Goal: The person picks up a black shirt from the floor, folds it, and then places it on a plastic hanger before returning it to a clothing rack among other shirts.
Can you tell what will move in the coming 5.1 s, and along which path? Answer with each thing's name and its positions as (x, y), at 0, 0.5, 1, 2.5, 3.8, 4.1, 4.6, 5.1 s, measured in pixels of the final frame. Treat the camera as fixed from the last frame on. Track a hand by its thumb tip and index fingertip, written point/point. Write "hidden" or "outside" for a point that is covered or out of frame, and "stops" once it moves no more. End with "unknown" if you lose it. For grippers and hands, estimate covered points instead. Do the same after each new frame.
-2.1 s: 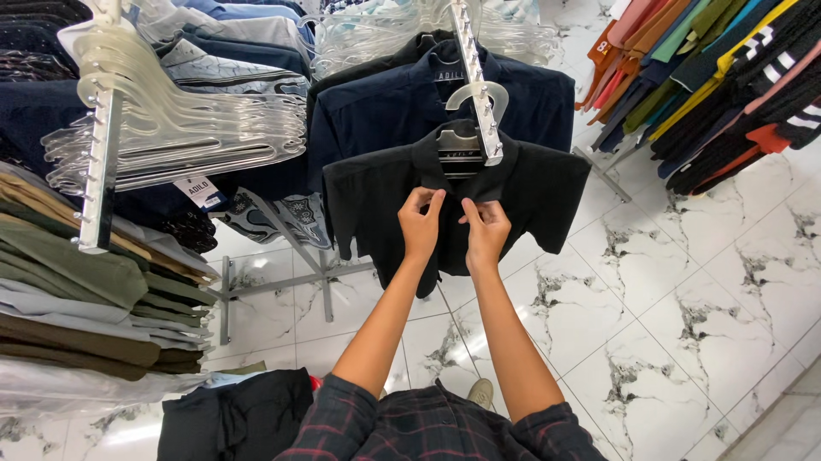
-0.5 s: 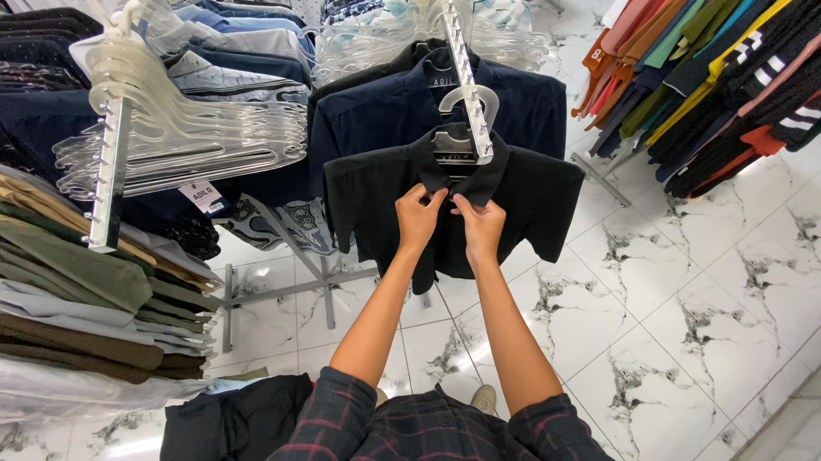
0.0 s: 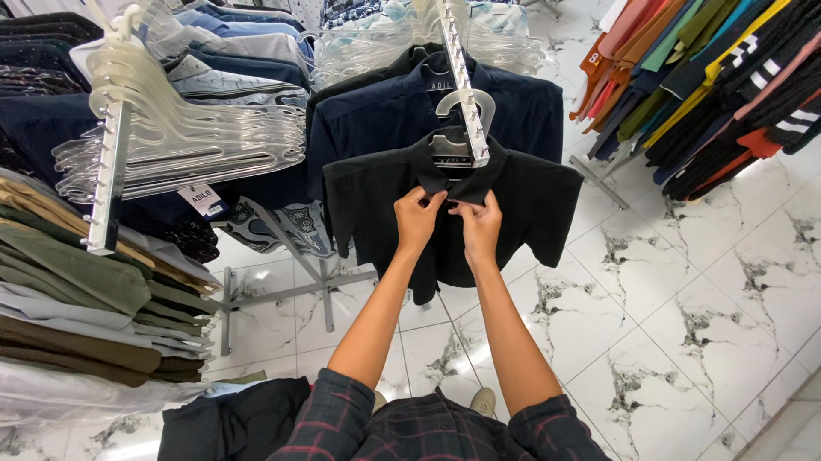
black collared shirt on a hanger: (449, 215) (448, 215) (448, 214) (452, 224) (440, 216) (450, 213) (442, 216) (427, 206)
left hand: (443, 191)/(442, 194) (441, 197)/(443, 191) (439, 194)/(442, 192) (430, 144)/(426, 145) (556, 208)/(558, 186) (556, 201)/(566, 191) (566, 212)/(566, 201) (555, 200)/(555, 189)
right hand: (460, 206)/(473, 181) (459, 207)/(474, 185) (446, 197)/(461, 192) (494, 168)/(518, 135) (542, 210)/(553, 210) (557, 216)/(564, 218) (574, 235)/(580, 240) (594, 258)/(596, 258)

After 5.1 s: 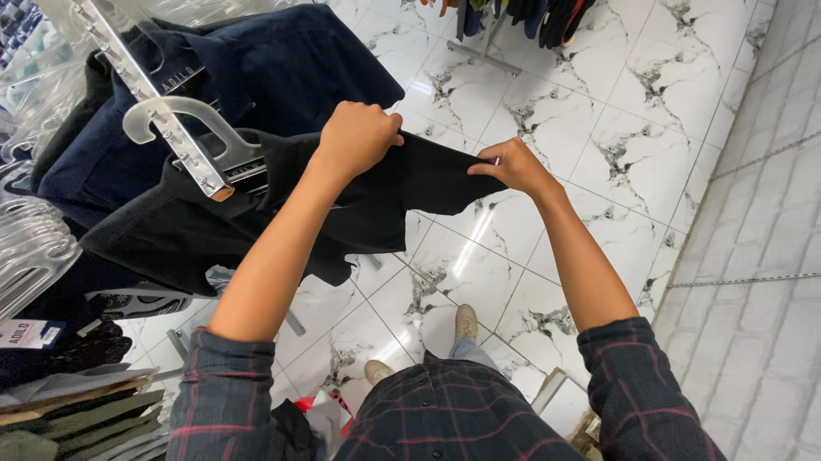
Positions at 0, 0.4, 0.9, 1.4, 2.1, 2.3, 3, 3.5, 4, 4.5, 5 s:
black collared shirt on a hanger: (263, 218) (257, 218) (252, 223) (286, 217) (295, 216) (301, 210) (304, 208) (325, 191) (324, 192) (331, 177) (322, 164)
left hand: (396, 140)/(390, 127) (388, 136)/(384, 125) (293, 223)/(292, 218) (183, 281)/(169, 277) (154, 290)/(157, 284) (155, 297)/(157, 291) (136, 351)/(140, 334) (305, 292)/(293, 282) (247, 244)/(238, 252) (233, 245)/(237, 249) (216, 248)/(220, 247)
right hand: (471, 172)/(473, 170) (496, 176)/(497, 173) (388, 192)/(372, 196) (171, 287)/(140, 278) (165, 269)/(167, 265) (168, 267)/(170, 263) (128, 268)/(112, 276) (412, 222)/(413, 207) (394, 166)/(406, 164) (420, 147)/(431, 142) (429, 141)/(431, 132)

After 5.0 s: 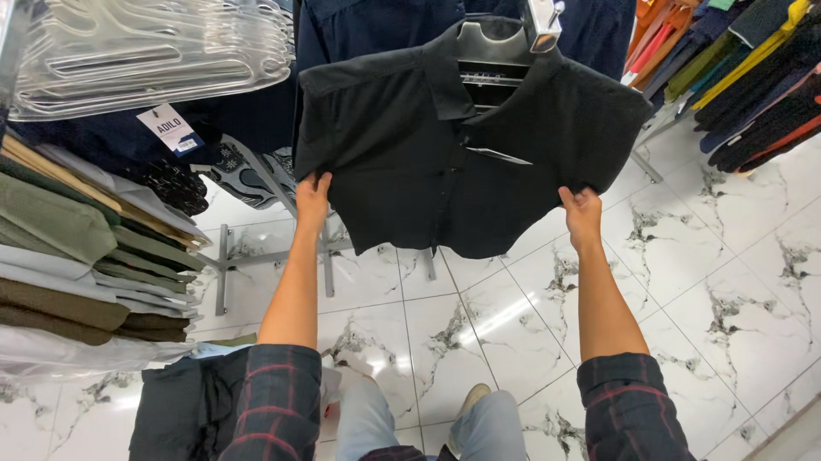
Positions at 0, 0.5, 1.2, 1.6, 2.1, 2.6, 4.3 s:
black collared shirt on a hanger: (459, 154) (461, 154) (456, 145) (457, 142) (455, 141) (452, 138) (492, 126)
left hand: (329, 171)/(331, 173) (334, 189)/(328, 181) (348, 201)/(338, 192) (337, 206)/(332, 205) (350, 211)/(341, 209) (362, 218)/(351, 213) (420, 438)/(424, 437)
right hand: (563, 189)/(568, 183) (570, 187)/(572, 183) (531, 210)/(546, 200) (540, 199)/(552, 186) (526, 214)/(537, 198) (519, 222)/(529, 210) (660, 126)/(691, 83)

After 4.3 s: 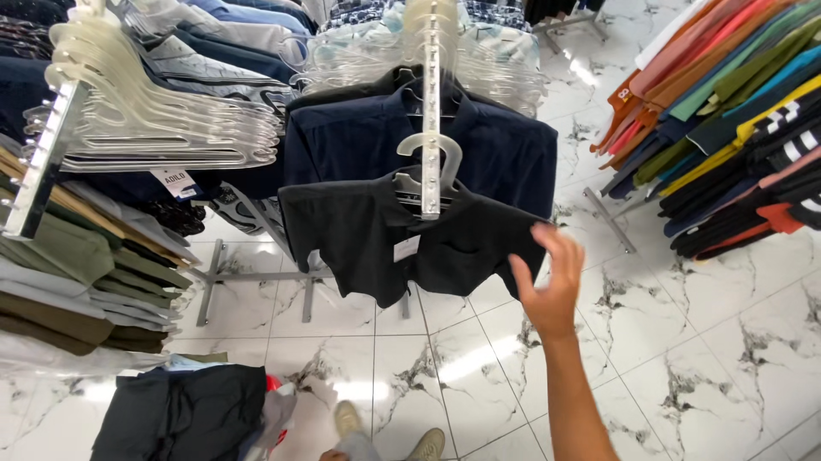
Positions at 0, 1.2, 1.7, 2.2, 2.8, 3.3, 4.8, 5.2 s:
black collared shirt on a hanger: (408, 241) (460, 200) (451, 183) (438, 179) (442, 167) (435, 168) (443, 172) (448, 178)
left hand: (358, 457)/(362, 457) (451, 130)/(445, 137) (390, 78)/(368, 73) (386, 75)/(367, 41) (411, 57)/(392, 8) (414, 47)/(372, 29) (393, 47)/(371, 26) (413, 43)/(376, 47)
right hand: (512, 258)/(529, 236) (495, 142)/(498, 138) (475, 111)/(478, 104) (443, 113)/(448, 107) (444, 107)/(448, 99) (450, 98)/(454, 99) (466, 98)/(469, 78) (448, 101)/(448, 90)

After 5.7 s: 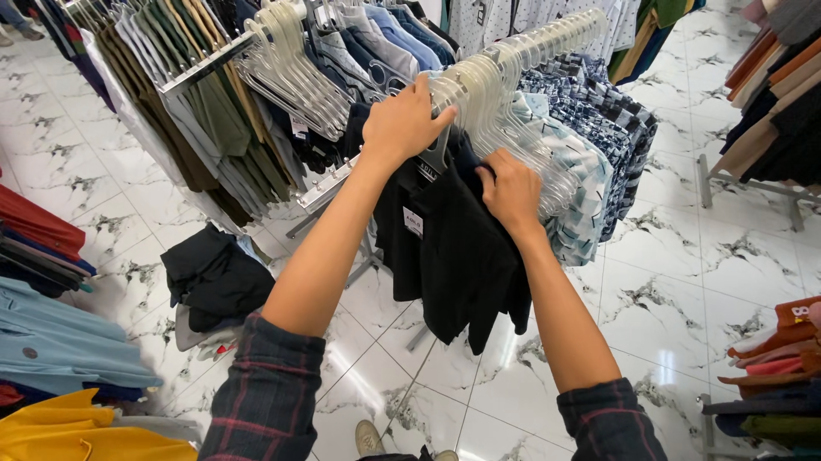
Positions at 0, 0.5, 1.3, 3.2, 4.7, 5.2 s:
clear plastic hanger: hidden hidden hidden (701, 386) (382, 246) (403, 274)
left hand: (455, 106)/(422, 81) (459, 107)/(431, 59) (459, 109)/(454, 70) (333, 459)/outside outside outside
right hand: (480, 168)/(485, 169) (493, 159)/(499, 160) (514, 166)/(527, 151) outside (408, 297)/(410, 294) (438, 399)/(468, 402)

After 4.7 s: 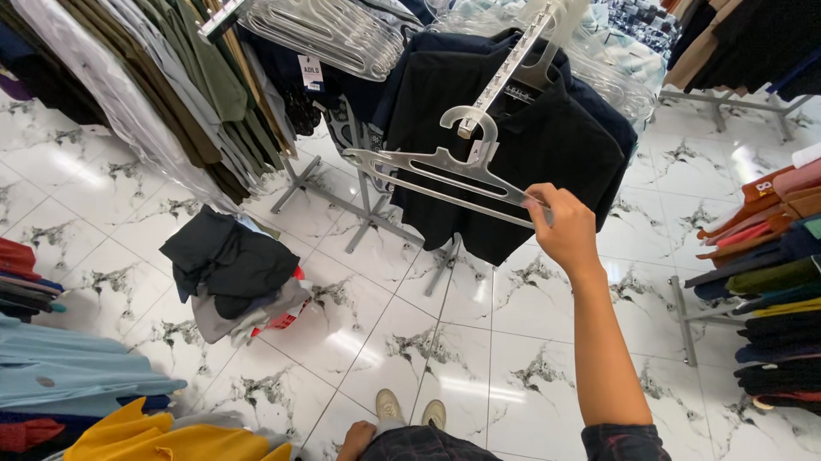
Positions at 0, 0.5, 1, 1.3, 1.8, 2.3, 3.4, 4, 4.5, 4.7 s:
clear plastic hanger: (455, 173) (487, 195) stops
black shirt: (205, 246) (205, 246) (205, 246) (205, 246) (205, 246) (201, 245) (297, 203) (346, 245) (342, 242) (346, 233)
left hand: (379, 422)/(379, 427) (344, 411)/(342, 417) (284, 383)/(286, 390) (277, 393)/(281, 396) (259, 382)/(263, 388) (208, 272)/(194, 266) (289, 248)/(291, 220) (345, 227)/(354, 222) (332, 195)/(333, 194) (332, 186)/(332, 187)
right hand: (529, 201)/(528, 199) (522, 304)/(548, 300) (405, 395)/(406, 400) (376, 347)/(379, 351) (296, 299)/(298, 304) (221, 255)/(253, 259) (304, 226)/(312, 229) (369, 247)/(377, 238) (377, 220)/(382, 220) (389, 226)/(392, 221)

